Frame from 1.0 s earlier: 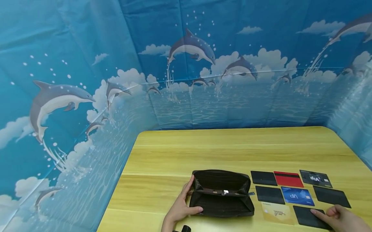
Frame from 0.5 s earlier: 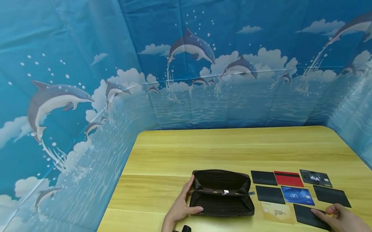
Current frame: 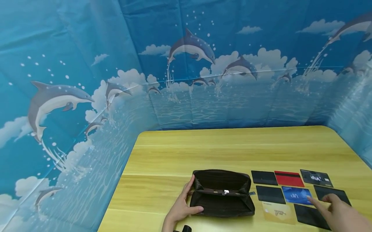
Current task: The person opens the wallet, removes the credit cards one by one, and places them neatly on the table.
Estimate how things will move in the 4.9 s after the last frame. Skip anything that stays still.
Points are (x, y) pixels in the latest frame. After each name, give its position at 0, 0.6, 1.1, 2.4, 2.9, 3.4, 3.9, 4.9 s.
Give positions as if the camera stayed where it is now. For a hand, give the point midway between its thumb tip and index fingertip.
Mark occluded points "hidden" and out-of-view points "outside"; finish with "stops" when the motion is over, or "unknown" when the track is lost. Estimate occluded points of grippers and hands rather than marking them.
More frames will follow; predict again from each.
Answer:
brown zip wallet: (223, 193) (223, 193) (222, 193) (222, 185) (222, 186) (222, 187) (220, 184) (218, 187)
left hand: (203, 191) (203, 190) (203, 193) (206, 183) (204, 184) (204, 186) (202, 183) (201, 184)
right hand: (318, 199) (246, 177) (244, 175) (243, 183) (244, 184) (247, 188) (248, 184) (246, 183)

